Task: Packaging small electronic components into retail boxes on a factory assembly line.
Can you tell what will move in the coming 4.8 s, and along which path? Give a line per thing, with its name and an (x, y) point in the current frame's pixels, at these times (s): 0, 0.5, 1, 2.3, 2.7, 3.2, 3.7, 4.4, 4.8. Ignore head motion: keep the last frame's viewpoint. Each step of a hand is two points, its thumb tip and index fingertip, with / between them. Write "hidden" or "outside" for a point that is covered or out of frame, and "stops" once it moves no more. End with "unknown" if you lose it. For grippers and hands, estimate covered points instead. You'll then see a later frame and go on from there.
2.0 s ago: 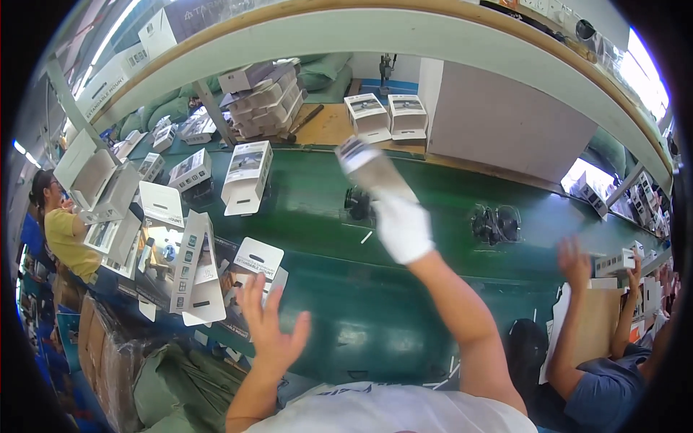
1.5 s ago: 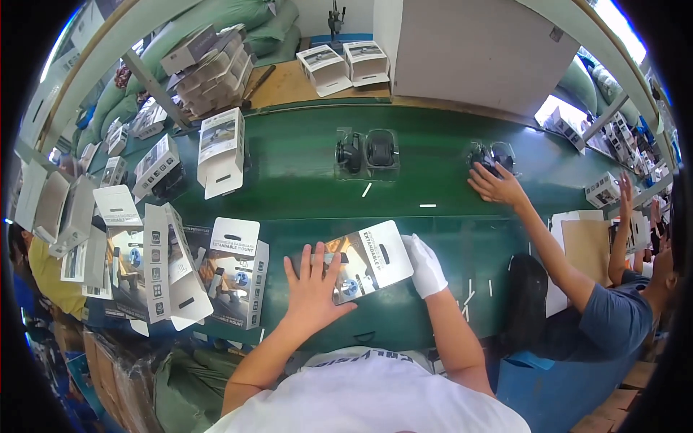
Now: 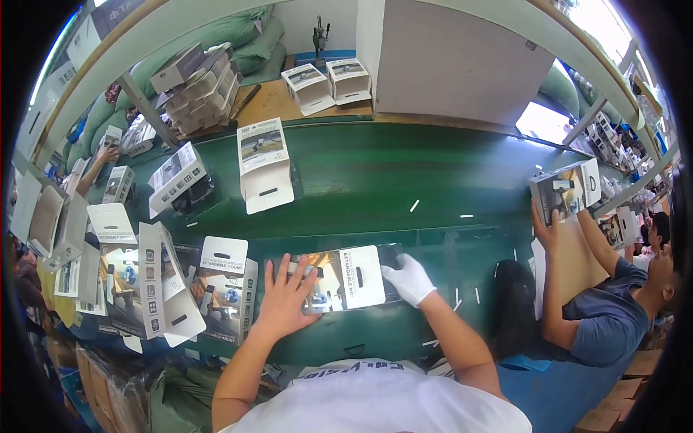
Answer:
white printed retail box: (338, 279) (336, 277) (342, 278) (497, 207) stops
white printed retail box: (265, 163) (265, 163) (265, 163) (389, 176) (314, 292) (291, 276) (239, 275) (225, 282) (220, 279)
clear tray with black mount: hidden hidden hidden hidden (366, 174) (368, 174) (339, 285) (333, 270) (335, 270)
left hand: (317, 311)/(312, 269) (318, 312)/(312, 269) (331, 314)/(321, 271) (340, 327)/(319, 287) (340, 317)/(324, 272) (308, 311)/(301, 276) (273, 310)/(275, 275) (264, 316)/(264, 282) (263, 315)/(262, 283)
right hand: (383, 270)/(390, 266) (371, 278)/(378, 270) (372, 281)/(369, 264) (408, 205)/(403, 198) (349, 298)/(345, 283) (385, 165)/(400, 172) (365, 276)/(380, 274) (339, 272)/(357, 256) (340, 275)/(357, 254)

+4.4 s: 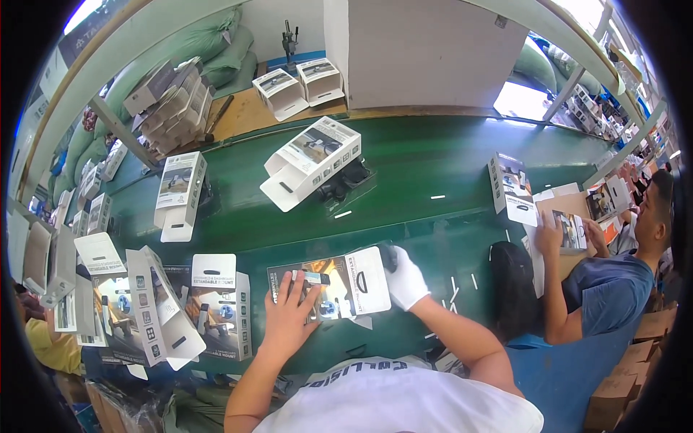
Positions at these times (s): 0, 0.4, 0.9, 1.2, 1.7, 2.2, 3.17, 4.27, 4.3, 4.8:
white printed retail box: (328, 286) (324, 284) (314, 283) (303, 290) (287, 291) (273, 285) (492, 210) stops
clear tray with black mount: (387, 260) (388, 259) (385, 270) (367, 271) hidden hidden hidden hidden hidden hidden
white printed retail box: (312, 160) (312, 160) (312, 160) (312, 160) (312, 160) (312, 160) (411, 145) (444, 123) stops
white printed retail box: (180, 195) (180, 195) (180, 195) (180, 195) (180, 195) (180, 195) (180, 195) (306, 281) (308, 280) (304, 275)
clear tray with black mount: hidden hidden hidden hidden hidden hidden hidden (344, 166) (350, 167) (377, 269)
left hand: (317, 322)/(316, 285) (318, 320)/(314, 286) (314, 320)/(306, 288) (304, 328)/(302, 296) (297, 327)/(296, 298) (290, 319)/(288, 291) (318, 332)/(313, 311) (323, 317)/(301, 275) (322, 314)/(300, 272) (308, 303)/(289, 263)
right hand: (391, 261)/(403, 243) (390, 264)/(401, 242) (388, 275)/(397, 255) (354, 289)/(359, 269) (336, 294)/(334, 277) (330, 265)/(319, 254) (383, 174)/(384, 138) (351, 128)/(360, 128) (356, 138)/(366, 141) (371, 270)/(372, 260)

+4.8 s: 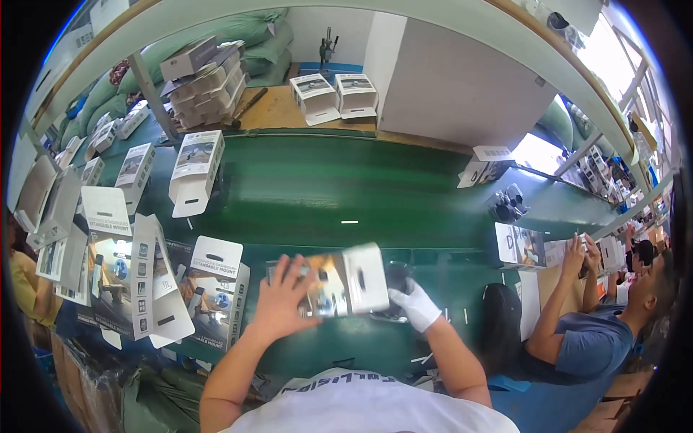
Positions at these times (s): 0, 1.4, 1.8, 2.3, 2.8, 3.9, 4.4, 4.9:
white printed retail box: (334, 283) (478, 221) stops
white printed retail box: (197, 171) (253, 160) (321, 238) outside hidden hidden hidden hidden
white printed retail box: (134, 173) (134, 173) (134, 173) (134, 173) (134, 173) (256, 169) hidden hidden
left hand: (322, 312)/(312, 267) (334, 344)/(325, 315) (301, 331)/(258, 300) (269, 410)/(224, 382) unknown
right hand: (389, 290)/(389, 280) (252, 192)/(254, 185) (391, 258)/(387, 251) (391, 289)/(379, 270) (335, 302)/(322, 289) (254, 201)/(250, 188) (370, 400)/(344, 401) (317, 345)/(302, 318)

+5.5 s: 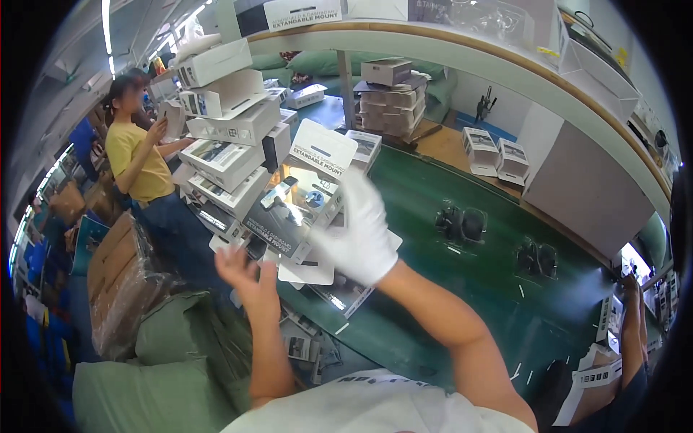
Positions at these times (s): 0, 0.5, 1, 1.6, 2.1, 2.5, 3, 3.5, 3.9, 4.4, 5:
white printed retail box: (300, 193) (331, 216) (354, 294) (398, 329) (434, 339) (434, 340) (223, 282) (172, 133) hidden hidden hidden
white printed retail box: (309, 265) (309, 265) (309, 265) (309, 265) (309, 265) (309, 265) (309, 265) (309, 265) (359, 243) (447, 333) (478, 289)
left hand: (265, 256)/(227, 242) (283, 240)/(290, 240) (322, 325)/(311, 290) (369, 361)/(350, 315) (390, 348)/(384, 341) (394, 351)/(386, 339) (237, 334)/(201, 323) (148, 153)/(133, 156) (326, 310)/(309, 285) (447, 365)/(458, 315) (489, 341)/(495, 281)
right hand: (323, 229)/(337, 190) (381, 253)/(397, 219) (420, 322)/(429, 273) (454, 322)/(454, 304) (485, 320)/(464, 321) (469, 344)/(464, 337) (472, 322)/(461, 318) (471, 330)/(464, 327) (383, 267)/(401, 234) (475, 336)/(470, 324) (536, 328)/(531, 325)

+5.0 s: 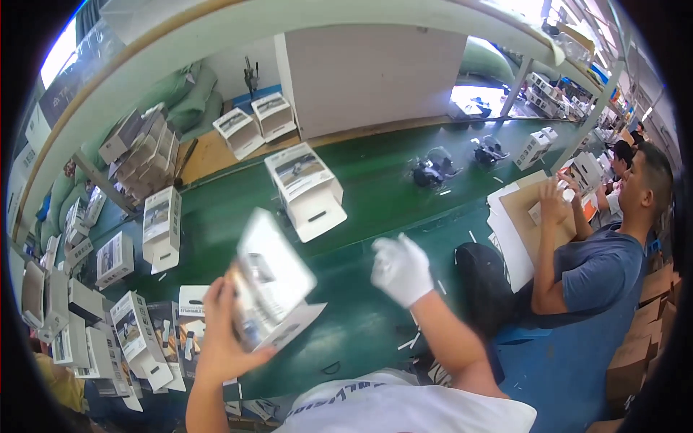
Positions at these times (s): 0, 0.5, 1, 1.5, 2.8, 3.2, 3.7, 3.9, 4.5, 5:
white printed retail box: (269, 284) (281, 315) (162, 320) (98, 324) stops
white printed retail box: (305, 191) (305, 191) (305, 191) (305, 191) (393, 165) (285, 316) (269, 331) (254, 332) (231, 339) (203, 345)
clear tray with black mount: (299, 205) (299, 205) (299, 205) (299, 205) (299, 205) (299, 205) (299, 205) (283, 218) (204, 329) hidden
left hand: (277, 349)/(244, 286) (286, 358)/(251, 317) (186, 357)/(138, 334) (222, 384)/(225, 381) (202, 399)/(200, 392) (275, 350)/(249, 311) (245, 363)/(225, 325) (234, 363)/(215, 325) (212, 367)/(201, 327) (206, 371)/(194, 333)
right hand: (366, 268)/(360, 268) (377, 218)/(382, 214) (350, 242)/(349, 231) (372, 224)/(381, 202) (397, 206)/(396, 203) (273, 312)/(280, 295) (398, 168)/(421, 168) (392, 194)/(410, 200) (257, 334)/(268, 323) (233, 335)/(228, 335)

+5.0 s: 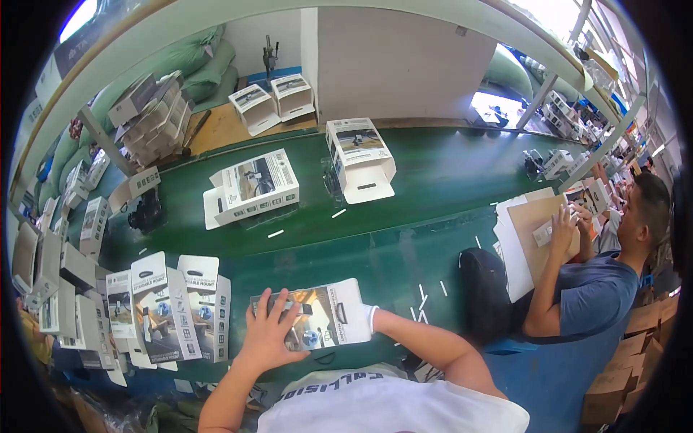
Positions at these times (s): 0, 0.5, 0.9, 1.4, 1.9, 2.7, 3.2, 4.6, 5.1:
white printed retail box: (312, 317) (379, 272) (430, 168) (430, 168) (430, 168) (430, 168) (430, 168) (430, 168) hidden
white printed retail box: (361, 158) (361, 158) (356, 159) (320, 295) (240, 304) (228, 307) (231, 316) (440, 204) (440, 204)
clear tray with black mount: (332, 186) (332, 186) (332, 186) (332, 186) (336, 171) (302, 312) hidden hidden hidden
white printed retail box: (252, 188) (252, 188) (252, 188) (252, 188) (252, 188) (252, 188) (252, 188) (319, 152) (248, 300)
left hand: (306, 351)/(296, 305) (298, 343)/(286, 303) (290, 351)/(282, 320) (272, 358)/(252, 319) (262, 343)/(248, 308) (241, 342)/(235, 304) (236, 347)/(232, 310) (263, 347)/(254, 316) (276, 335)/(261, 298)
right hand: (343, 302)/(329, 305) (429, 264)/(420, 263) (384, 199)/(385, 182) (379, 281)/(380, 288) (345, 188)/(350, 187) (305, 311)/(314, 301) (275, 314)/(272, 309) (357, 172)/(366, 174) (279, 324)/(268, 290)

